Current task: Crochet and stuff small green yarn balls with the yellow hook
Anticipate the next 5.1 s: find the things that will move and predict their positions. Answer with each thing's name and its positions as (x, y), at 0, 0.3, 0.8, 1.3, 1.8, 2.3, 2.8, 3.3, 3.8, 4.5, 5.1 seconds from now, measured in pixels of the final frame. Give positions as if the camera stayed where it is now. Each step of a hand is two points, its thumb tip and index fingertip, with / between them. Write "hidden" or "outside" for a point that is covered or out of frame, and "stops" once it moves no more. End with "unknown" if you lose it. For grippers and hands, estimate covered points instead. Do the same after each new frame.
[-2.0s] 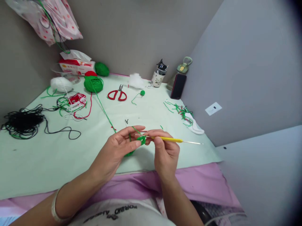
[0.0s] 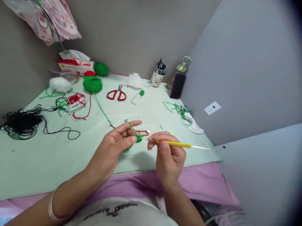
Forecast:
yellow crochet hook: (176, 144) (168, 143) (171, 139) (170, 136) (169, 163) (175, 143) (175, 141) (167, 148) (171, 151) (170, 135) (176, 143)
left hand: (139, 135)/(141, 122) (144, 138)/(144, 125) (141, 138)/(145, 130) (141, 138)/(143, 129) (142, 137)/(143, 129) (141, 136)/(142, 125) (144, 139)/(147, 127) (145, 136)/(144, 125) (142, 133)/(144, 125) (142, 138)/(143, 126) (142, 140)/(143, 129)
right hand: (160, 140)/(151, 139) (150, 138)/(143, 135) (158, 137)/(151, 136) (159, 135)/(152, 137) (150, 150)/(141, 145) (158, 140)/(149, 138) (161, 138)/(153, 138) (148, 141)/(142, 136) (153, 139)/(147, 135) (160, 134)/(153, 135) (161, 140)/(152, 139)

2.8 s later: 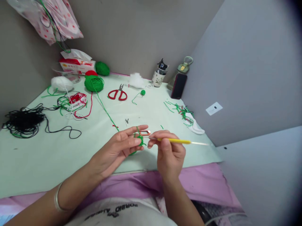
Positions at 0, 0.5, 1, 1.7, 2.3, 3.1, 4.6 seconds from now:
yellow crochet hook: (176, 141) (169, 148) (173, 150) (171, 134) (178, 143) (180, 148) (154, 166)
right hand: (162, 138)/(155, 137) (149, 141)/(143, 136) (154, 138)/(149, 135) (162, 133)/(154, 135) (162, 140)/(153, 139) (162, 143)/(153, 141) (147, 145)/(140, 139)

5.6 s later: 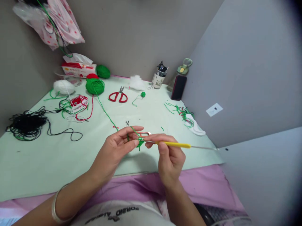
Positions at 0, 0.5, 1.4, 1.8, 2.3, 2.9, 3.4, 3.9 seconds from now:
yellow crochet hook: (176, 144) (178, 150) (169, 145) (171, 141) (176, 146) (175, 144) (179, 148) (171, 139)
right hand: (160, 142)/(151, 140) (157, 143)/(148, 140) (153, 139)/(147, 138) (158, 138)/(150, 138) (160, 142)/(151, 142) (158, 140)/(150, 139) (158, 141)/(151, 138) (159, 136)/(152, 137)

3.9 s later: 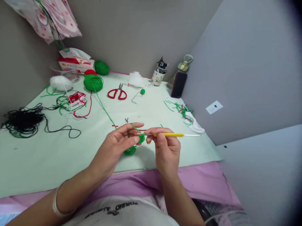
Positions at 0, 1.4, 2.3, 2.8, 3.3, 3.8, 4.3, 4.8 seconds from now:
yellow crochet hook: (171, 135) (180, 143) (169, 139) (177, 140) (174, 155) (173, 141) (178, 141) (162, 126)
small green crochet piece: (141, 139) (139, 138) (142, 139) (140, 141) (140, 139) (141, 139) (136, 135) (141, 133)
right hand: (159, 133)/(152, 133) (163, 138)/(155, 138) (154, 134)/(146, 134) (162, 138)/(152, 137) (154, 146)/(145, 142) (158, 137)/(151, 136) (158, 137)/(151, 134) (143, 125)/(137, 128)

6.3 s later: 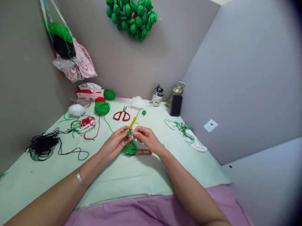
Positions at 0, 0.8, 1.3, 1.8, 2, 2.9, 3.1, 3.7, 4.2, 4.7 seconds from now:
yellow crochet hook: (134, 122) (131, 125) (131, 126) (134, 130) (137, 131) (135, 138) (136, 148) (131, 150) (127, 151) (129, 153)
small green crochet piece: (129, 133) (128, 135) (129, 135) (133, 139) (132, 138) (129, 140) (129, 137) (127, 138) (128, 136) (130, 138)
left hand: (131, 131)/(129, 129) (129, 133)/(127, 132) (130, 132)/(129, 132) (133, 135)/(134, 135) (132, 135)/(132, 135) (133, 135)/(131, 137) (134, 139)/(131, 139) (132, 135)/(131, 138) (132, 136)/(127, 135) (134, 139)/(130, 138)
right hand: (131, 132)/(134, 136) (136, 131)/(138, 134) (135, 126)/(137, 132) (134, 132)/(137, 136) (135, 130)/(136, 133) (132, 131)/(135, 134) (133, 131)/(134, 134) (129, 140)/(128, 140) (132, 137)/(129, 138) (133, 136)/(131, 137)

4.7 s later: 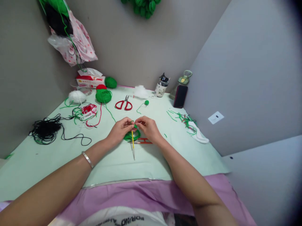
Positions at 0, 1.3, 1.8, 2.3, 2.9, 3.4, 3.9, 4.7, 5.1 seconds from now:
yellow crochet hook: (133, 139) (135, 138) (134, 139) (132, 138) (132, 139) (135, 138) (136, 137) (136, 131) (141, 143)
left hand: (138, 127)/(133, 125) (137, 126)/(133, 124) (136, 124)/(135, 125) (136, 124)/(132, 124) (138, 125)/(133, 124) (137, 125)/(132, 123) (135, 123)/(132, 117) (135, 124)/(135, 126) (135, 126)/(132, 124)
right hand: (136, 123)/(134, 125) (136, 123)/(137, 124) (135, 124)/(134, 124) (133, 125)/(133, 126) (135, 124)/(134, 125) (134, 124)/(133, 125) (136, 122)/(136, 123) (131, 128)/(127, 128) (134, 125)/(132, 126)

